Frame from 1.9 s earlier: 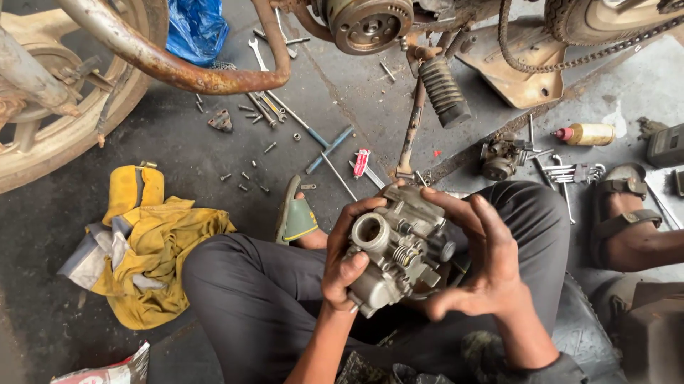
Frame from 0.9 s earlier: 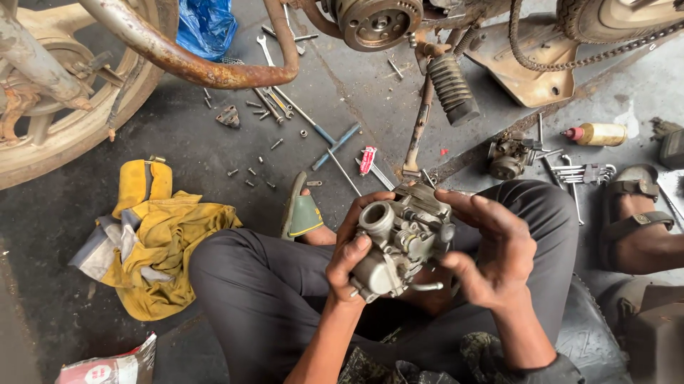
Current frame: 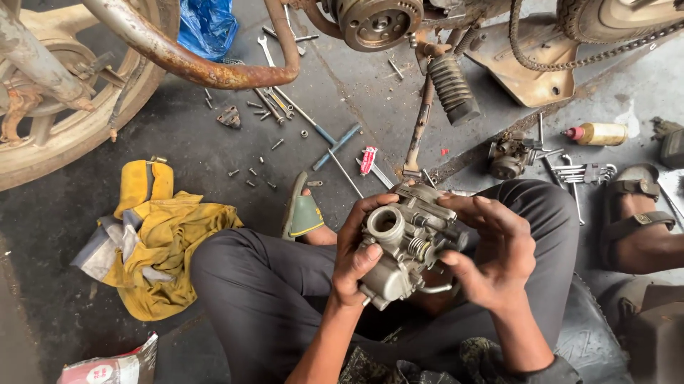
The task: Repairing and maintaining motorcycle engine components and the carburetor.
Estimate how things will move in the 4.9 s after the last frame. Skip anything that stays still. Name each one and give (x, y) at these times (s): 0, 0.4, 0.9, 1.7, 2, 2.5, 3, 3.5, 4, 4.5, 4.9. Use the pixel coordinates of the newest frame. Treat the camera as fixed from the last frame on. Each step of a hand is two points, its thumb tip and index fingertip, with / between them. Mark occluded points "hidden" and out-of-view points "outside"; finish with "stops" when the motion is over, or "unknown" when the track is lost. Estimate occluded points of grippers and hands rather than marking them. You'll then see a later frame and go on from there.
silver carburetor with black knob: (406, 243) (403, 242) (404, 245) (397, 250) (403, 253) (397, 249) (391, 245) (391, 244) (392, 244) (389, 245) (380, 240)
left hand: (375, 251)/(392, 199) (367, 248)/(392, 198) (367, 249)/(394, 201) (350, 248)/(387, 202) (359, 252)/(397, 206) (358, 242)/(389, 202) (350, 238)/(382, 200) (351, 239)/(382, 198) (351, 240)/(380, 198) (353, 242)/(379, 198) (338, 248)/(362, 195)
right hand: (440, 265)/(485, 198) (439, 289)/(483, 201) (446, 276)/(488, 198) (427, 302)/(474, 221) (448, 297)/(475, 206) (422, 264)/(458, 185) (444, 242)/(454, 180) (441, 252)/(456, 181) (430, 264)/(450, 184) (417, 270)/(441, 202) (462, 273)/(468, 230)

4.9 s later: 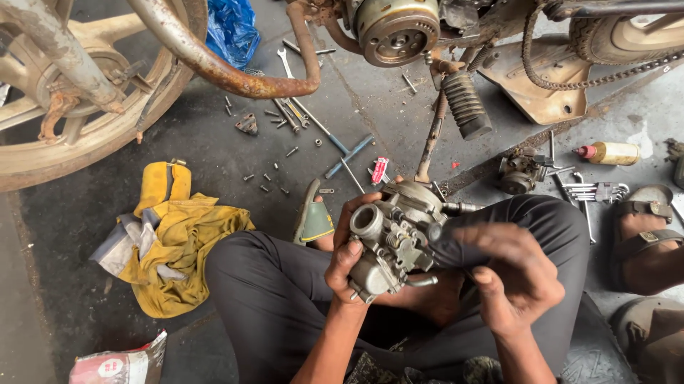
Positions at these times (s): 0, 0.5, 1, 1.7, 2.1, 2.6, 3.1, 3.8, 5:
silver carburetor with black knob: (393, 241) (389, 235) (405, 246) (433, 251) (437, 253) (427, 271) (419, 294) (425, 299) (415, 325)
left hand: (353, 246)/(377, 197) (363, 253)/(364, 193) (383, 270)/(369, 196) (436, 292)/(408, 203) (438, 299)/(435, 233) (422, 314)/(371, 192) (386, 309)/(401, 216) (399, 314)/(412, 224) (425, 372)/(394, 256)
right hand: (473, 274)/(479, 233) (440, 268)/(445, 254) (438, 274)/(460, 202) (484, 272)/(494, 249) (516, 252)/(516, 287) (487, 300)/(502, 292) (471, 316)/(487, 295) (629, 303)/(561, 238) (481, 323)/(522, 325)

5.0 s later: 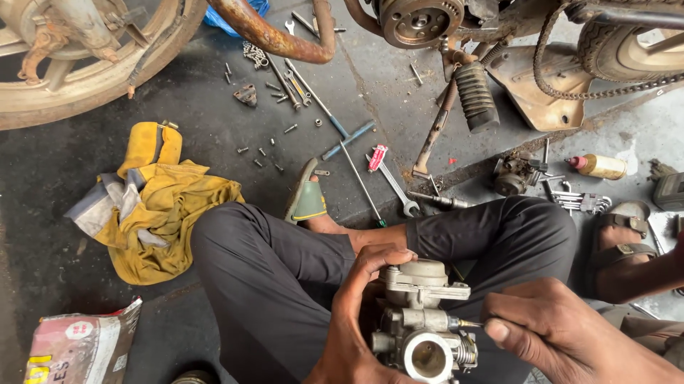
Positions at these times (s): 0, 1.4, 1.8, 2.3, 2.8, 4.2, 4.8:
silver carburetor with black knob: (423, 325) (436, 344) (429, 268) (463, 230) (540, 137) (465, 161) (465, 161)
grimy brownish carburetor: (515, 175) (515, 175) (515, 175) (515, 175) (515, 175) (583, 156) (440, 223)
left hand: (442, 376)/(408, 254) (381, 383)/(425, 273) (430, 292)/(414, 206) (451, 257)/(427, 187) (426, 239)/(422, 197) (417, 231)/(416, 206) (391, 261)/(404, 186)
right hand: (488, 328)/(529, 333) outside/(439, 281) (453, 281)/(449, 230) (499, 222)/(464, 216) (512, 151)/(563, 112) (600, 171)/(600, 178) (485, 229)/(451, 190)

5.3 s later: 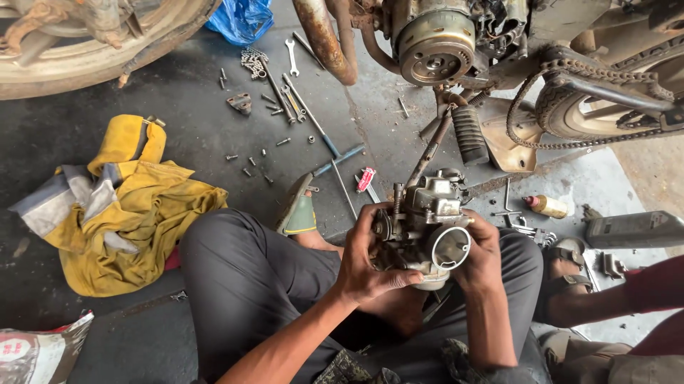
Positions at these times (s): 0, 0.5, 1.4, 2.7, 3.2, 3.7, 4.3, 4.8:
grimy brownish carburetor: (424, 231) (418, 227) (411, 229) (399, 234) (397, 238) (400, 234) (389, 245) (367, 257)
left hand: (417, 282)/(398, 208) (410, 271)/(391, 204) (407, 270)/(386, 203) (414, 282)/(382, 191) (407, 280)/(393, 198) (402, 273)/(392, 202) (364, 246)/(388, 205) (337, 221)/(353, 221)
right hand: (459, 235)/(455, 219) (416, 291)/(436, 238) (415, 281)/(429, 237) (448, 266)/(412, 243) (450, 295)/(402, 255) (445, 292)/(402, 256) (432, 302)/(439, 258) (423, 293)/(432, 271)

